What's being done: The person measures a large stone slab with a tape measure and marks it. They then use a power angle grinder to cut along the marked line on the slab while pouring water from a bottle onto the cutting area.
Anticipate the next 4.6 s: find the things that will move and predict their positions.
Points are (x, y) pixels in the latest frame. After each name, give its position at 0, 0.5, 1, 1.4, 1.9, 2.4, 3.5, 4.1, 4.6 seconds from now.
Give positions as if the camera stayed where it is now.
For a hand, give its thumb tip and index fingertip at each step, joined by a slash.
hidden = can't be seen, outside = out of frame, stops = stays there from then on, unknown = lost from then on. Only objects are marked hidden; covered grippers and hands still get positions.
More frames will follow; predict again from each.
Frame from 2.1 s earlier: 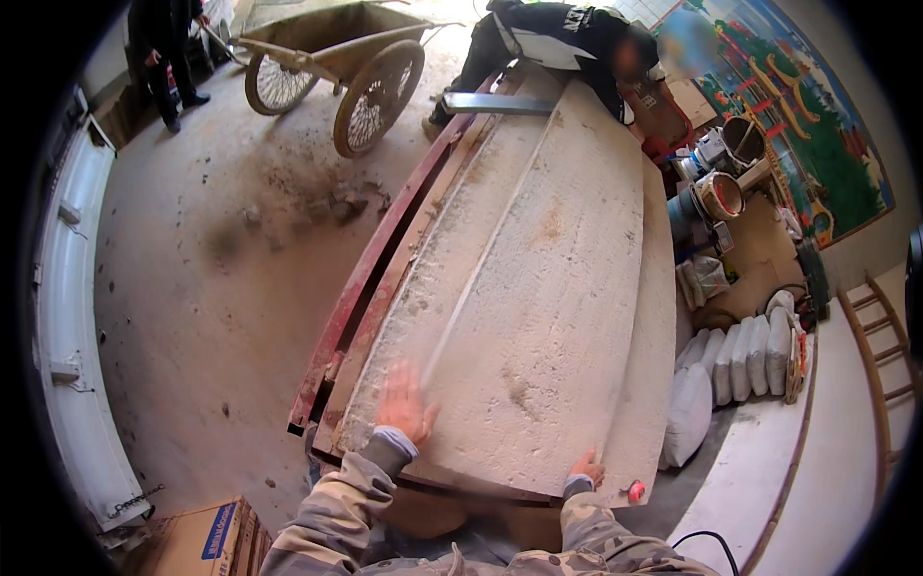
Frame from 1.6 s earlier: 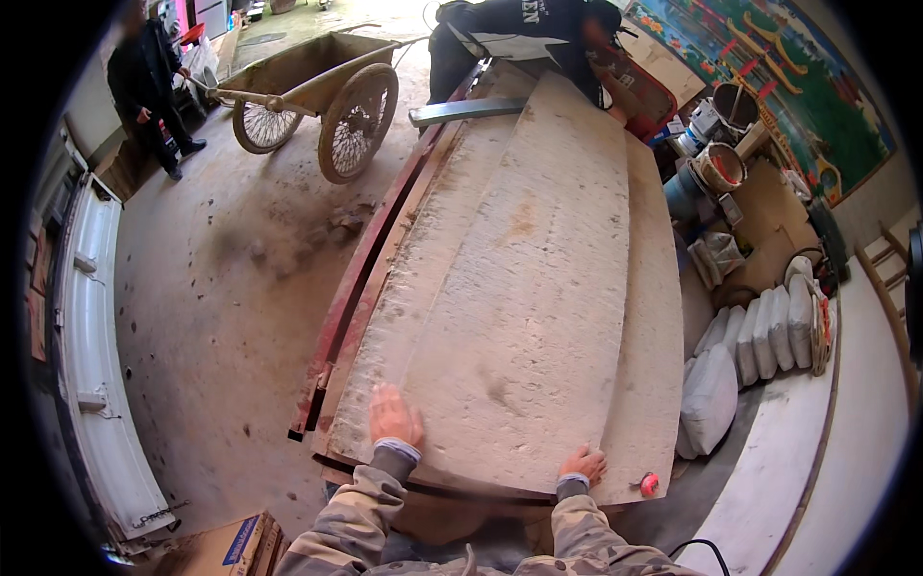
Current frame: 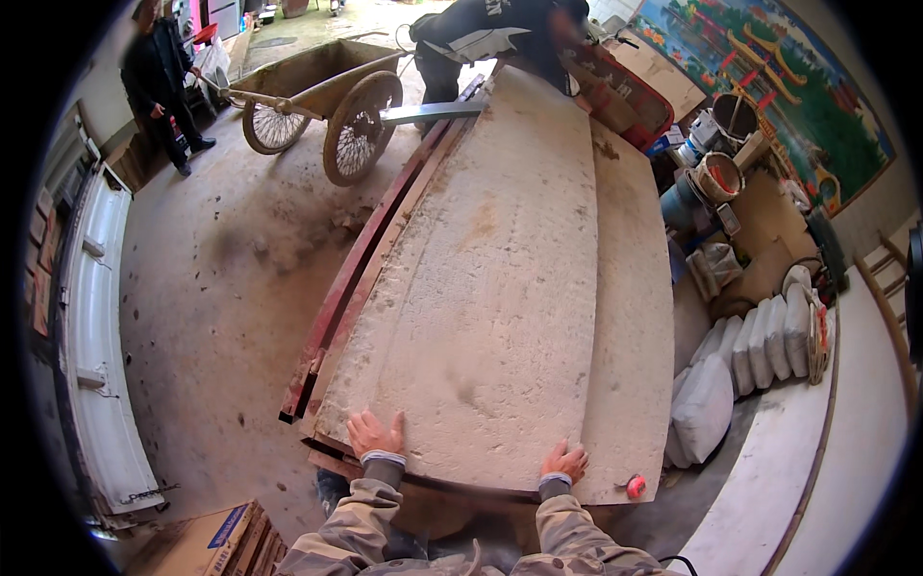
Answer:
long pale stone slab: (490, 274) (493, 275) (488, 296) (488, 296) (488, 296) (488, 296) (476, 325) (488, 341) (513, 263)
red tape measure: (636, 487) (636, 487) (636, 487) (636, 487) (629, 483) (506, 558) (385, 563) outside outside
left hand: (400, 417)/(365, 412) (395, 418)/(365, 417) (386, 431)/(364, 410) (364, 417)/(337, 414) (359, 418)/(338, 415) (366, 420)/(347, 412) (357, 461)/(350, 418) (374, 465)/(367, 442) (373, 471)/(368, 465)
right hand: (564, 442)/(578, 448) (560, 442)/(577, 445) (562, 442)/(580, 445) (600, 467)/(625, 466) (621, 480)/(636, 478) (523, 556)/(516, 547) (399, 553)/(391, 548) outside outside

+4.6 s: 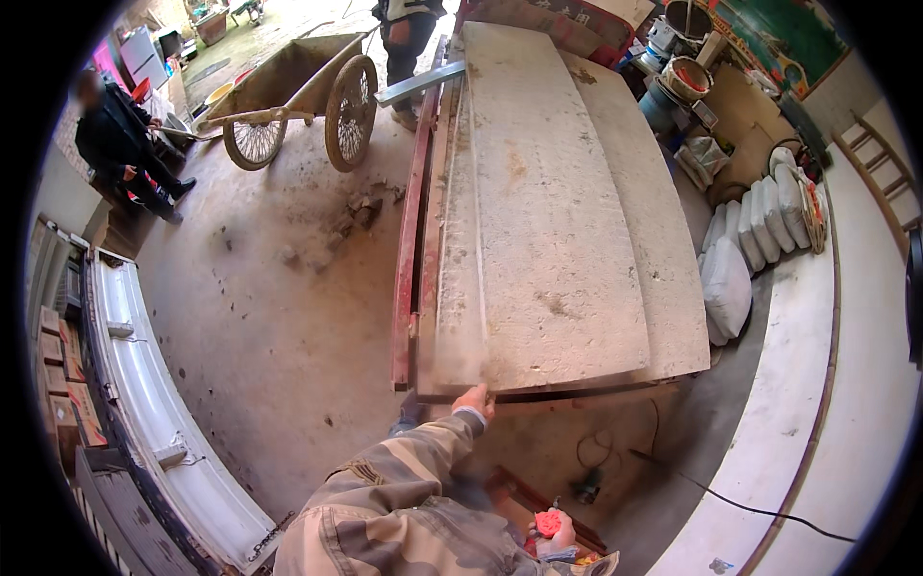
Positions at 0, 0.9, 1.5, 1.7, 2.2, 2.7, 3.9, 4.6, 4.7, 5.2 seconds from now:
red tape measure: (547, 523) (541, 487) (532, 500) (535, 502) (545, 550) (504, 416) (515, 327) (487, 235) (478, 237) (490, 359)
left hand: (493, 402)/(486, 399) (519, 471)/(520, 460) (532, 484)/(521, 473) (540, 477)/(527, 464) (528, 138)/(533, 154) (514, 358)/(521, 359) (392, 358)/(386, 359) (345, 436)/(349, 444) (338, 436)/(341, 444) (390, 367)/(387, 375)
right hand: (561, 515)/(551, 513) (554, 470)/(539, 467) (541, 482)/(547, 459) (532, 488)/(535, 464) (528, 523)/(520, 522) (511, 394)/(504, 394) (514, 311)/(509, 317) (485, 220)/(487, 227) (479, 222)/(480, 230) (486, 341)/(483, 347)

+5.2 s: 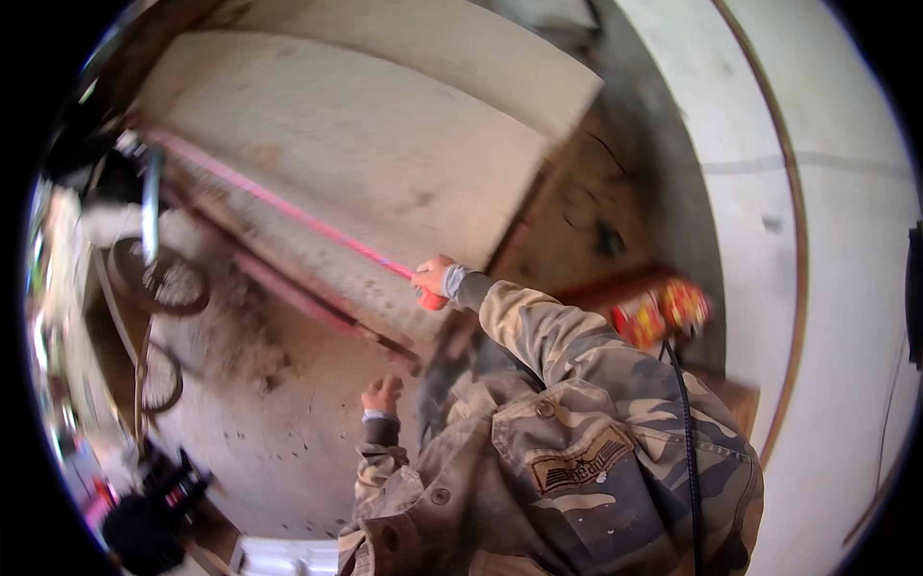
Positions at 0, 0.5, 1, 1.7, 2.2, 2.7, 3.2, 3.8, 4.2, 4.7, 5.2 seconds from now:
red tape measure: (431, 297) (471, 369) (425, 329) (417, 340) (434, 338) (493, 343) (520, 339) (528, 327) (534, 317) (541, 334) (534, 328)
red marker pen: hidden hidden hidden (580, 354) (569, 380) (558, 313) (490, 288) (478, 277) (487, 288) (469, 220) (442, 240)
red marker cap: hidden hidden hidden hidden (573, 376) (539, 324) (494, 309) (492, 296) (501, 298) (510, 315) (507, 314)
left hand: (391, 379)/(398, 383) (433, 317)/(453, 320) (419, 306)/(422, 307) (411, 316)/(417, 316) (427, 320)/(427, 316) (468, 318)/(472, 318) (490, 316)/(500, 316) (495, 307)/(507, 306) (502, 298)/(513, 299) (508, 311)/(525, 312) (496, 314)/(516, 314)
right hand: (413, 284)/(417, 286) (474, 351)/(473, 352) (583, 378)/(577, 382) (568, 351)/(566, 356) (565, 378)/(559, 386) (568, 305)/(566, 306) (478, 296)/(486, 297) (474, 288)/(483, 284) (458, 272)/(469, 277) (440, 187)/(457, 201) (409, 206)/(426, 234)

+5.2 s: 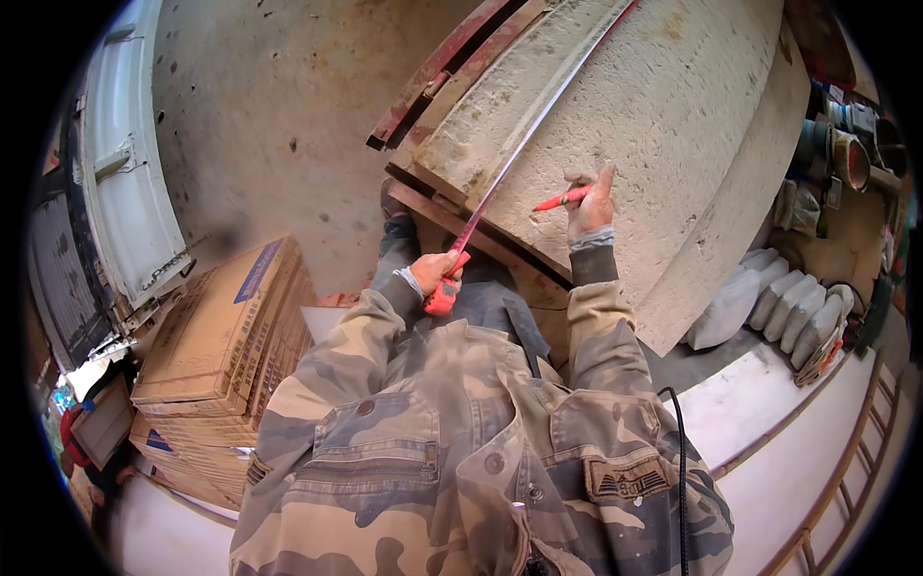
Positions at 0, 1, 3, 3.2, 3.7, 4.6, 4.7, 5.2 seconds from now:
red tape measure: (441, 298) (432, 293) (435, 291) (437, 299) (481, 319) (532, 339) (541, 345) (557, 349)
red marker pen: (565, 197) (531, 153) (537, 156) (578, 148) (630, 247) (640, 181) (650, 189) (664, 234)
red marker cap: (457, 264) (457, 266) (463, 266) (463, 272) (504, 290) (550, 309) (560, 315) (580, 324)
left hand: (458, 250)/(457, 275) (457, 252)/(453, 273) (463, 252)/(457, 277) (465, 259)/(459, 284) (505, 277)/(502, 297) (549, 298)/(549, 314) (559, 304)/(559, 318) (580, 313)/(578, 327)
right hand: (615, 168)/(572, 178) (511, 157)/(516, 150) (516, 161)/(526, 156) (554, 145)/(559, 141) (618, 234)/(619, 232) (629, 183)/(637, 176) (637, 193)/(646, 186) (657, 231)/(666, 227)

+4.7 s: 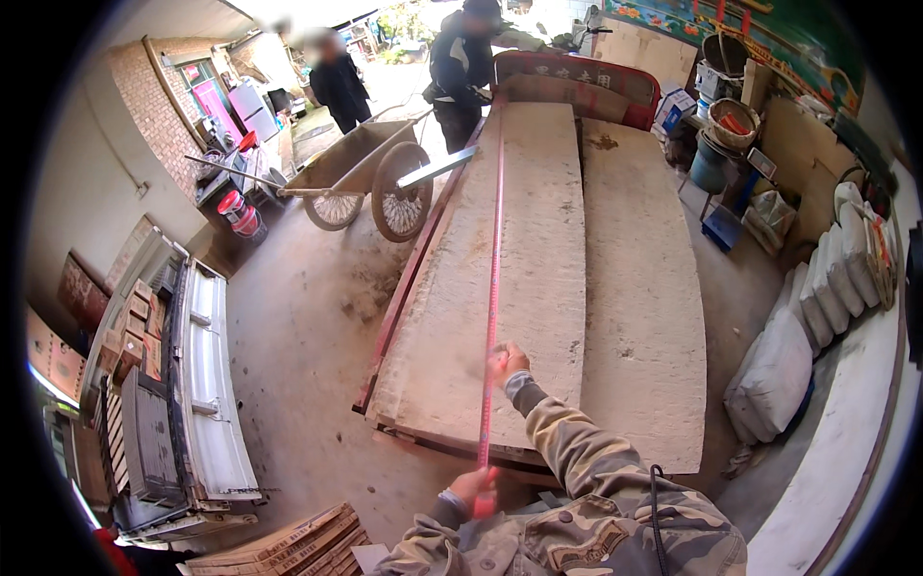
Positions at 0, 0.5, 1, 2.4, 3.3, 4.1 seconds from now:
red tape measure: (485, 504) (517, 510) (555, 519) (563, 512) (564, 511) (518, 512)
red marker pen: (500, 351) (556, 372) (597, 387) (600, 401) (605, 408) (572, 447)
red marker cap: (490, 475) (529, 482) (562, 490) (569, 486) (569, 486) (538, 484)
left hand: (482, 466)/(491, 477) (523, 472)/(530, 485) (557, 480)/(563, 495) (564, 476)/(568, 494) (566, 477)/(570, 493) (533, 483)/(539, 488)
right hand: (491, 360)/(496, 351) (547, 374)/(554, 366) (584, 381)/(586, 375) (581, 408)/(585, 404) (592, 413)/(596, 410) (563, 446)/(559, 454)

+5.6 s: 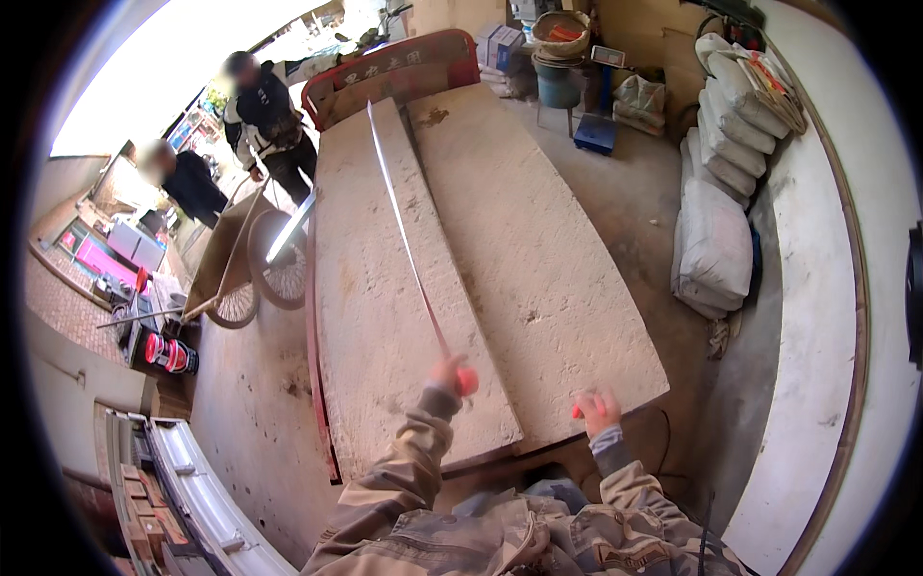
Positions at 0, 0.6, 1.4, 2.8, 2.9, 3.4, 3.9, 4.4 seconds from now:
red tape measure: (466, 382) (503, 369) (617, 353) (617, 353) (617, 353) (617, 353) (617, 353) hidden
red marker pen: (588, 409) (610, 415) (618, 397) (560, 438) (549, 466) outside outside outside
red marker cap: (577, 413) (600, 418) (607, 401) (543, 406) (543, 406) (543, 406) (543, 406) hidden
left hand: (462, 348)/(466, 351) (492, 345)/(505, 352) (539, 376)/(539, 373) (397, 482)/(399, 475) (403, 478)/(405, 473) (420, 450)/(420, 444) (421, 503)/(420, 499) outside/(450, 569)
right hand: (579, 395)/(586, 391) (604, 405)/(614, 411) (611, 393)/(620, 387) (542, 438)/(556, 431) (533, 465)/(545, 461) outside outside outside

